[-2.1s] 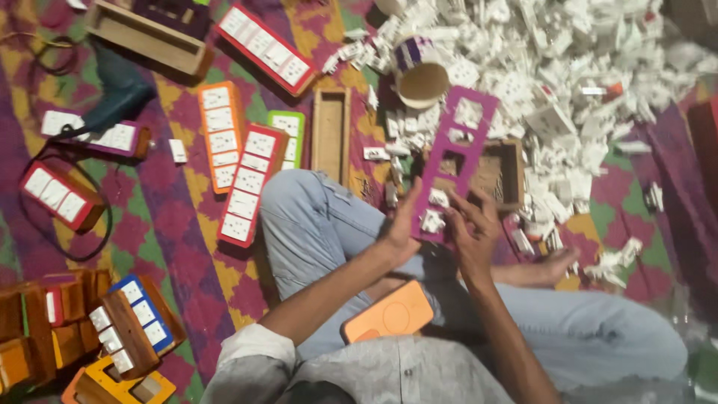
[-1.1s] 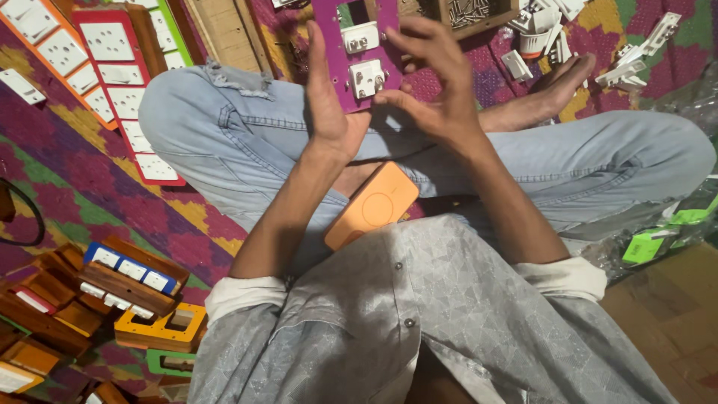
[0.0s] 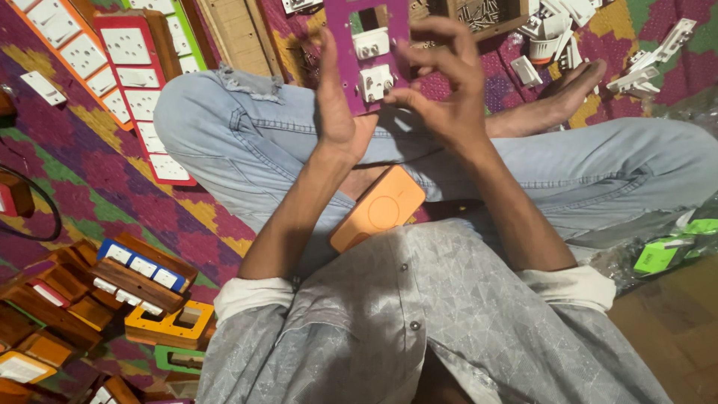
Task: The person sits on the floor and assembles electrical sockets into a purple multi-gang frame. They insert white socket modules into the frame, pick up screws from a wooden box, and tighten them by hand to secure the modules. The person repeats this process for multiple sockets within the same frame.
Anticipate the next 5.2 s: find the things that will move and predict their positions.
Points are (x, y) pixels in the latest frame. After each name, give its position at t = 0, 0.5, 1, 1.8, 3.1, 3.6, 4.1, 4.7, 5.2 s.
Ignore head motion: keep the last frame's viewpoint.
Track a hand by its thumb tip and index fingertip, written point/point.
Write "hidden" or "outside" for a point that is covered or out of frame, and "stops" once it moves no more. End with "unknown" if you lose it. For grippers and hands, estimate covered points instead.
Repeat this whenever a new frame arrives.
purple multi-gang frame with white socket modules: (367, 25) (375, 31) (370, 30) (369, 26) (372, 43) (380, 49) (381, 41) (392, 51) (389, 49)
left hand: (321, 36)/(369, 15) (328, 40)/(373, 21) (324, 40)/(366, 18) (323, 36)/(371, 22) (388, 59)/(381, 33) (396, 72)/(388, 40) (396, 66)/(388, 39) (408, 74)/(397, 41) (405, 70)/(395, 45)
right hand: (384, 101)/(399, 59) (385, 95)/(404, 49) (384, 91)/(400, 37) (386, 86)/(398, 66) unknown

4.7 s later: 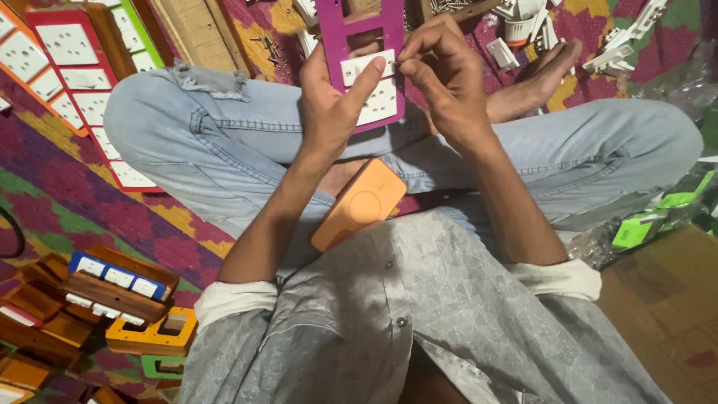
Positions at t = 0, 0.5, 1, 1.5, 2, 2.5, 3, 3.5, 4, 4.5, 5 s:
purple multi-gang frame with white socket modules: (362, 39) (359, 36) (353, 35) (356, 36) (346, 25) (360, 26) (389, 90) (258, 14) (284, 48) (311, 23) (380, 57)
small metal screw: (397, 61) (383, 57) (382, 55) hidden hidden hidden hidden hidden hidden hidden hidden
left hand: (381, 63)/(367, 27) (378, 59)/(365, 32) (374, 58)/(359, 25) (376, 58)/(360, 21) (361, 46)/(345, 8) (418, 101)/(403, 31) (406, 129)/(437, 72) (298, 55)/outside (218, 23)/outside (264, 9)/(351, 5) (353, 24)/(396, 17)
right hand: (399, 65)/(406, 59) (385, 66)/(392, 58) (386, 58)/(390, 35) (385, 64)/(391, 38) (387, 56)/(391, 40) (463, 19)/(458, 22) (466, 38)/(469, 46) (451, 13)/(445, 6) outside outside (433, 22)/(436, 7)

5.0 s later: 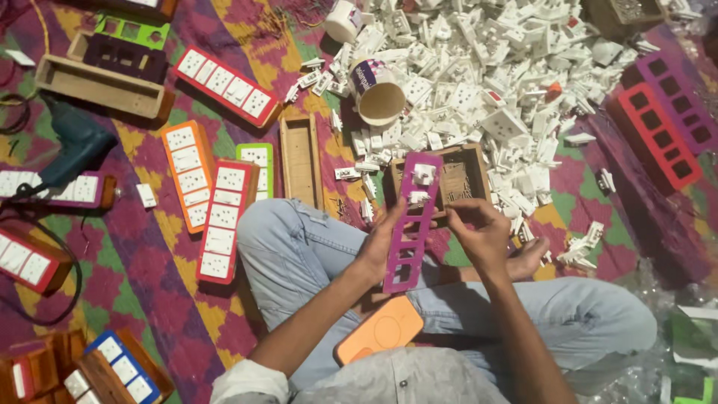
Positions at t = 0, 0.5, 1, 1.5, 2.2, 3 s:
left hand: (400, 200)/(426, 203) (398, 205)/(424, 213) (392, 204)/(425, 215) (390, 204)/(425, 215) (388, 203)/(431, 214) (391, 205)/(432, 217)
right hand: (449, 210)/(451, 202) (438, 208)/(440, 199) (437, 207)/(439, 198) (431, 208)/(433, 200) (435, 208)/(435, 200) (439, 210)/(441, 204)

